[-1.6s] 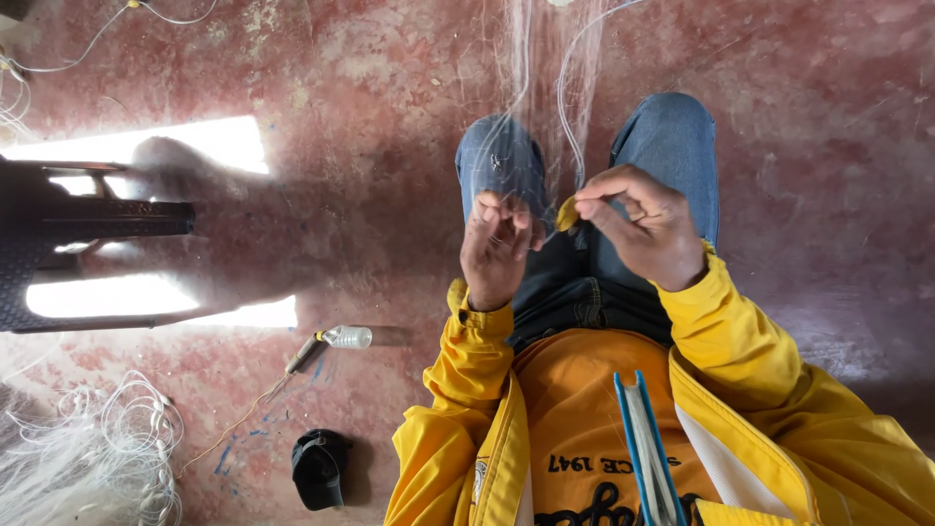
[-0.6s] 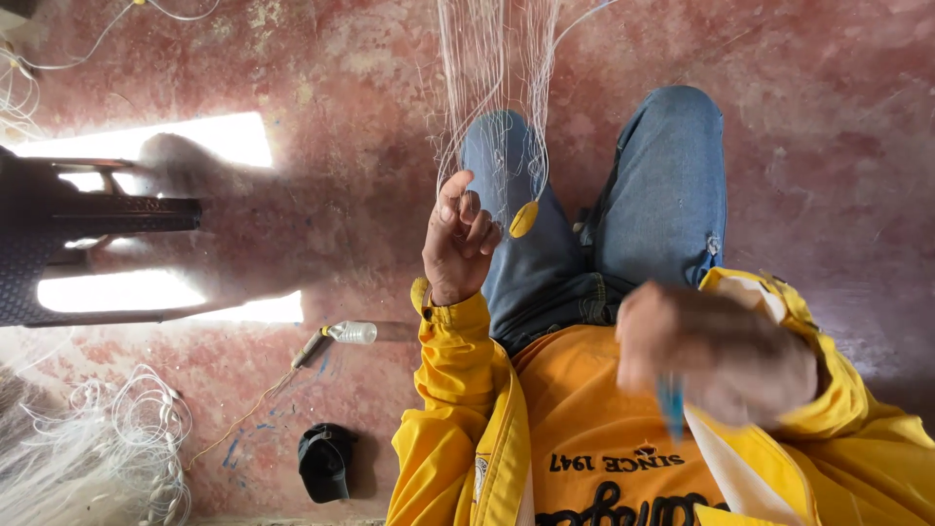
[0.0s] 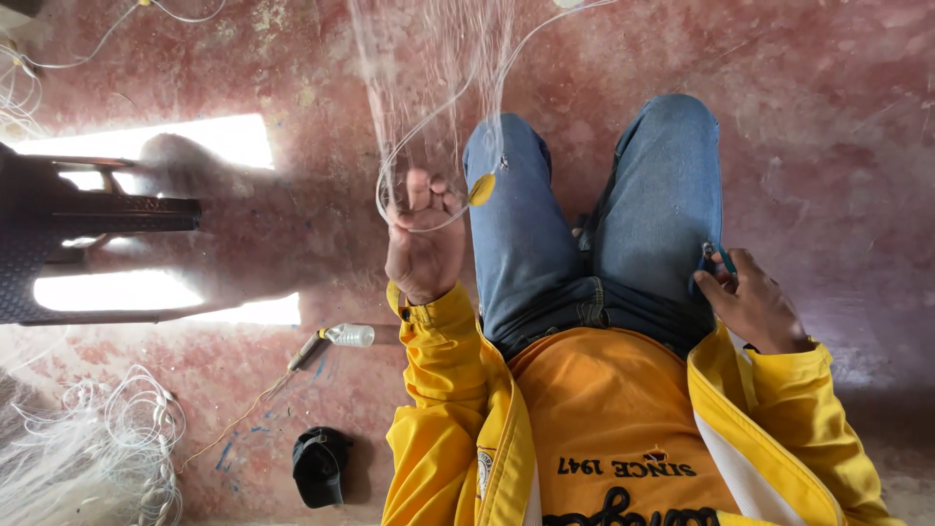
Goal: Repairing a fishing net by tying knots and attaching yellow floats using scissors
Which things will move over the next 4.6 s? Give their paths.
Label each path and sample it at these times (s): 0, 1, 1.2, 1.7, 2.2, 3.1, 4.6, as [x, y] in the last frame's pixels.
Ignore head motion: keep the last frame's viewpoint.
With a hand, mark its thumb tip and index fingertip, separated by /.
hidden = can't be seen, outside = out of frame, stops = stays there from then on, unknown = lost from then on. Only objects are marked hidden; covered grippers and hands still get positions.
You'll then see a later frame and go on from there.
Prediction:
white fishing net: [438, 95] [498, 117] [522, 120] [593, 114] [639, 86] [460, 68] [595, 81]
yellow oval float: [482, 190] [526, 252] [546, 264] [634, 250] [700, 209] [565, 67] [755, 154]
blue-handled scissors: hidden [717, 219] [656, 208] [735, 209] [874, 223] [831, 231] [756, 169]
teal netting needle: [722, 262] [739, 251] [655, 219] [720, 230] [817, 239] [784, 249] [732, 194]
left hand: [399, 229]/[404, 223] [438, 232]/[458, 207] [454, 241]/[486, 214] [495, 223]/[502, 217] [436, 206]/[446, 197] [407, 191]/[416, 184] [435, 192]/[440, 193]
right hand: [698, 279]/[718, 264] [691, 263]/[695, 228] [628, 233]/[632, 202] [760, 222]/[719, 206] [902, 242]/[871, 209] [829, 257]/[795, 227] [733, 156]/[735, 157]

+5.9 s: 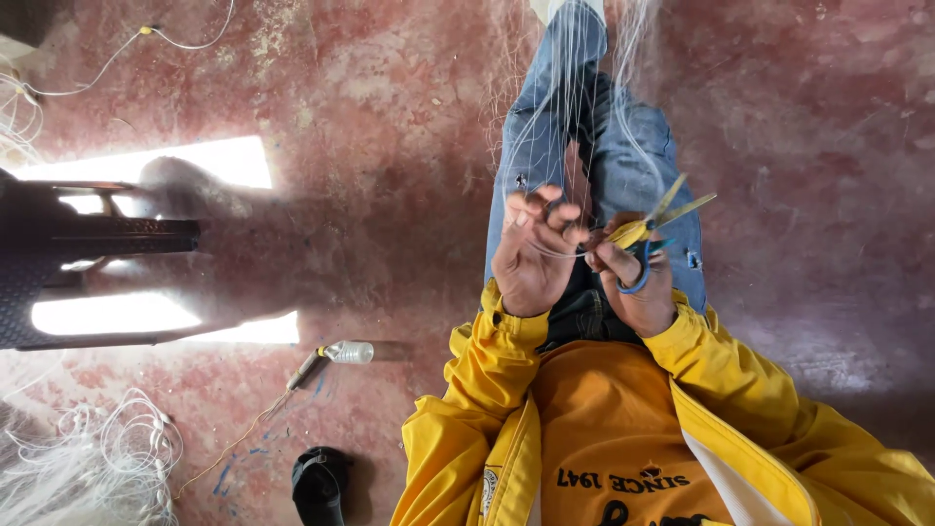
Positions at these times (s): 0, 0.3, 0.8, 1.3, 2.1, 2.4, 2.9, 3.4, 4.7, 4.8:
white fishing net: [573, 117] [542, 117] [493, 115] [400, 152] [464, 137] [474, 141] [484, 142] [484, 146] [520, 125] [498, 127]
yellow oval float: [628, 234] [578, 235] [525, 222] [451, 254] [508, 249] [516, 249] [523, 263] [519, 251] [539, 258] [527, 243]
blue-handled scissors: [646, 228] [617, 245] [652, 258] [679, 227] [573, 287] [567, 294] [574, 291] [593, 272] [581, 261] [585, 263]
teal netting needle: [631, 248] [623, 254] [664, 266] [689, 237] [599, 294] [597, 305] [602, 297] [618, 281] [598, 269] [601, 272]
left hand: [525, 219]/[533, 213] [493, 221]/[503, 215] [468, 216]/[480, 206] [370, 248]/[364, 243] [480, 231]/[458, 247] [487, 232]/[462, 247] [485, 240]/[464, 253] [455, 229]/[446, 244] [459, 232]/[466, 229] [444, 229]/[452, 227]
right hand: [602, 243]/[610, 229] [587, 283]/[583, 254] [625, 299]/[612, 262] [646, 260]/[640, 231] [556, 332]/[545, 294] [554, 342]/[543, 302] [560, 333]/[549, 303] [575, 310]/[562, 274] [562, 310]/[552, 237] [564, 311]/[555, 242]

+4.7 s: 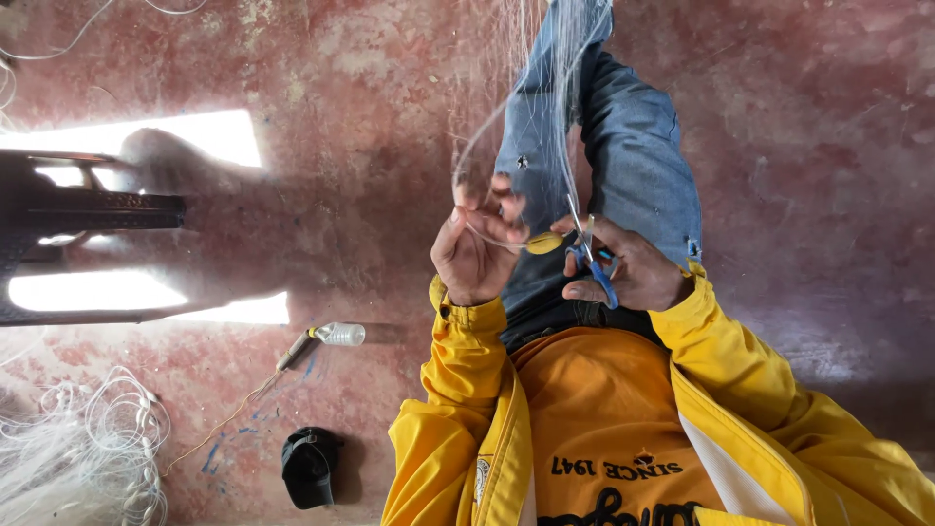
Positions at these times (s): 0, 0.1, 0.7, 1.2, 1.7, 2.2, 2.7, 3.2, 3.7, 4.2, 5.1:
white fishing net: [529, 102] [506, 104] [525, 110] [525, 113] [537, 116] [547, 113] [545, 112] [546, 110] stops
yellow oval float: [544, 243] [531, 227] [542, 251] [556, 245] [576, 241] [582, 234] [579, 231] [579, 230] hidden hidden hidden
blue-handled scissors: [586, 247] [590, 249] [610, 253] [644, 253] [598, 281] [598, 278] stops
teal netting needle: [603, 256] [606, 259] [623, 261] [663, 265] [625, 287] [626, 284] [626, 280] stops
left hand: [461, 213]/[468, 211] [446, 210]/[454, 208] [462, 211]/[476, 213] [487, 229]/[494, 234] [515, 241]/[519, 247] [523, 240]/[526, 247] stops
right hand: [565, 297]/[557, 221] [567, 298]/[559, 227] [583, 302]/[576, 234] [617, 303]/[609, 245] [587, 340]/[569, 301] [587, 332]/[569, 292] [585, 330]/[569, 289] [585, 327]/[572, 290] [589, 332]/[573, 298] stops

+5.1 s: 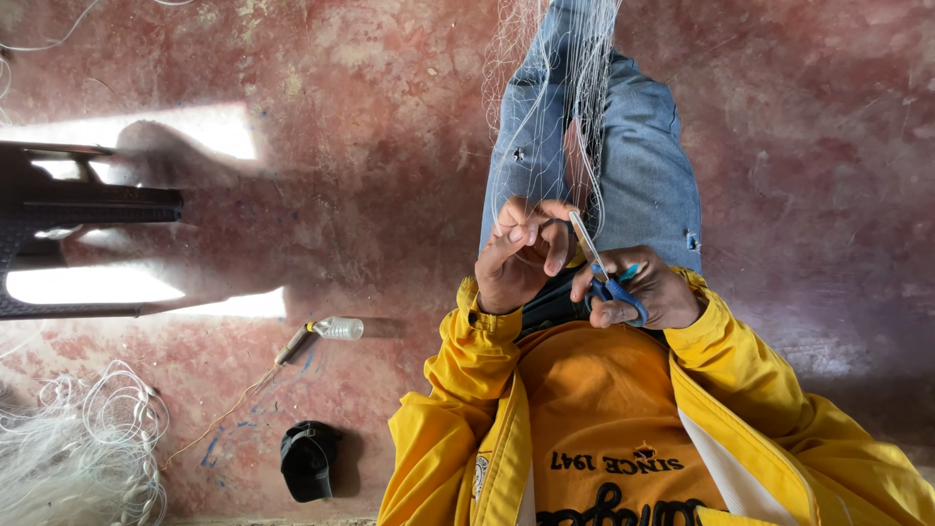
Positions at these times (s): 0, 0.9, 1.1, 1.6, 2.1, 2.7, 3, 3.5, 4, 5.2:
white fishing net: [552, 105] [534, 104] [538, 104] [534, 104] [542, 105] [546, 106] [548, 107] [555, 115] [548, 117] [526, 97]
blue-handled scissors: [599, 269] [595, 270] [603, 266] [610, 238] [614, 227] [618, 225] [609, 231] [604, 228] [604, 222] [561, 224]
teal netting needle: [628, 272] [622, 279] [627, 272] [637, 256] [642, 247] [644, 245] [637, 247] [635, 244] [631, 240] [611, 238]
left hand: [522, 231]/[522, 238] [519, 235]/[511, 238] [521, 241]/[515, 243] [529, 242]/[517, 245] [527, 237]/[518, 242] [525, 242]/[520, 244] [528, 244]/[524, 244] [534, 248]/[531, 248] [530, 244]/[528, 246] [550, 215]/[538, 226]
right hand: [591, 326]/[575, 293] [580, 316]/[567, 283] [563, 278]/[569, 242] [585, 234]/[597, 208] [600, 219]/[607, 194] [601, 206]/[607, 192] [601, 213]/[603, 197] [606, 210]/[601, 192] [595, 207]/[596, 190] [570, 252]/[563, 198]

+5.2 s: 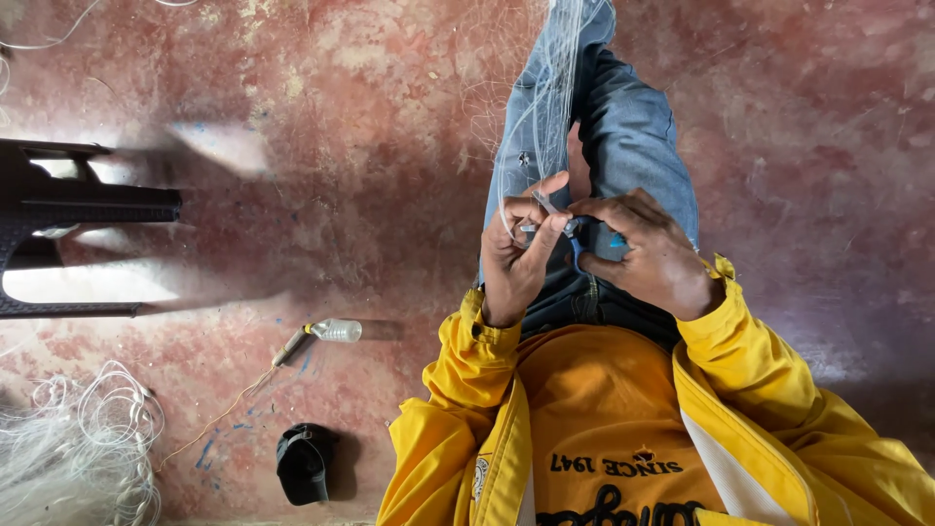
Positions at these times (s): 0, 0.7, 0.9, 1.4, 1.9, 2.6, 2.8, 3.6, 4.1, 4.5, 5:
white fishing net: [533, 99] [525, 104] [528, 105] [531, 104] [532, 105] [531, 105] [532, 105] [522, 109] [517, 112] stops
yellow oval float: hidden [545, 227] [548, 232] [550, 233] hidden hidden hidden [549, 224] [545, 242] [545, 235] [542, 250]
blue-handled scissors: [567, 226] [580, 268] [581, 266] [580, 259] [579, 258] [582, 258] [582, 260] [599, 248] [595, 254] [581, 261] [637, 194]
teal netting needle: [617, 241] [627, 288] [630, 282] [634, 272] [635, 270] [637, 270] [637, 272] [646, 270] [630, 270] [618, 277] [654, 222]
left hand: [556, 217]/[544, 228] [518, 213]/[500, 222] [528, 220]/[507, 224] [533, 217]/[513, 224] [535, 218]/[513, 225] [531, 219]/[513, 224] [530, 220]/[512, 226] [504, 223]/[495, 225] [498, 224]/[486, 215] stops
right hand: [575, 254]/[569, 200] [593, 306]/[574, 274] [603, 301]/[577, 266] [595, 294]/[570, 260] [594, 297]/[570, 261] [597, 298]/[575, 263] [594, 300]/[575, 263] [609, 295]/[585, 252] [603, 298]/[569, 259] [583, 306]/[559, 267] [611, 251]/[593, 192]

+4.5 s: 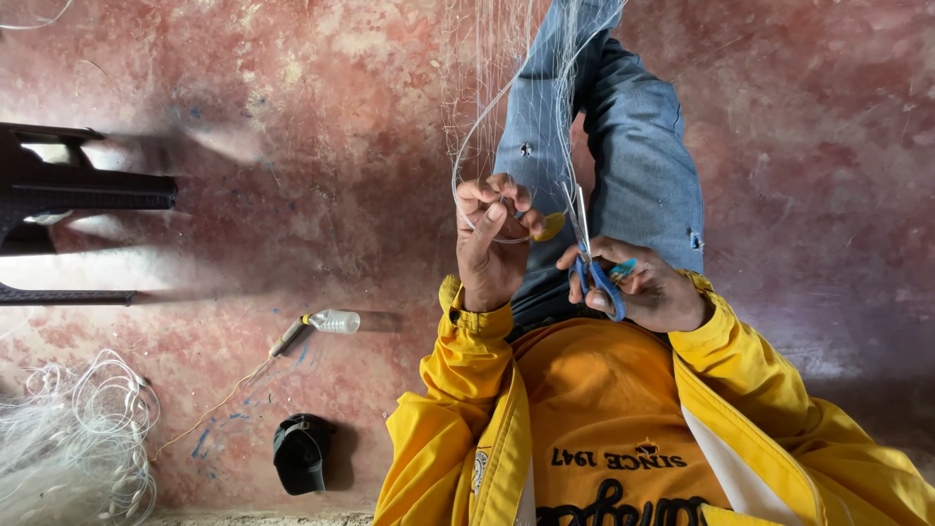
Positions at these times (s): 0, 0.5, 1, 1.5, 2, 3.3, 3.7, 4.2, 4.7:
white fishing net: [520, 99] [524, 104] [533, 103] [547, 103] [555, 94] stops
yellow oval float: [549, 226] [546, 242] [553, 248] [539, 232] [546, 218] [559, 205] stops
blue-handled scissors: [586, 254] [645, 187] [633, 191] [622, 217] [633, 205] [576, 250] stops
teal netting needle: [622, 270] [661, 215] [649, 219] [638, 237] [650, 228] [606, 276] stops
left hand: [500, 210]/[488, 199] [501, 214]/[490, 200] [497, 221]/[494, 201] [495, 204]/[499, 177] [507, 204]/[517, 190] [534, 203]/[526, 196] [538, 207]/[530, 200] stops
right hand: [587, 300]/[563, 259] [617, 243]/[599, 184] [600, 240]/[594, 177] [589, 267]/[582, 203] [597, 253]/[595, 193] [567, 268]/[570, 232] [572, 259]/[573, 228] [577, 255]/[571, 225] [583, 260]/[573, 229]

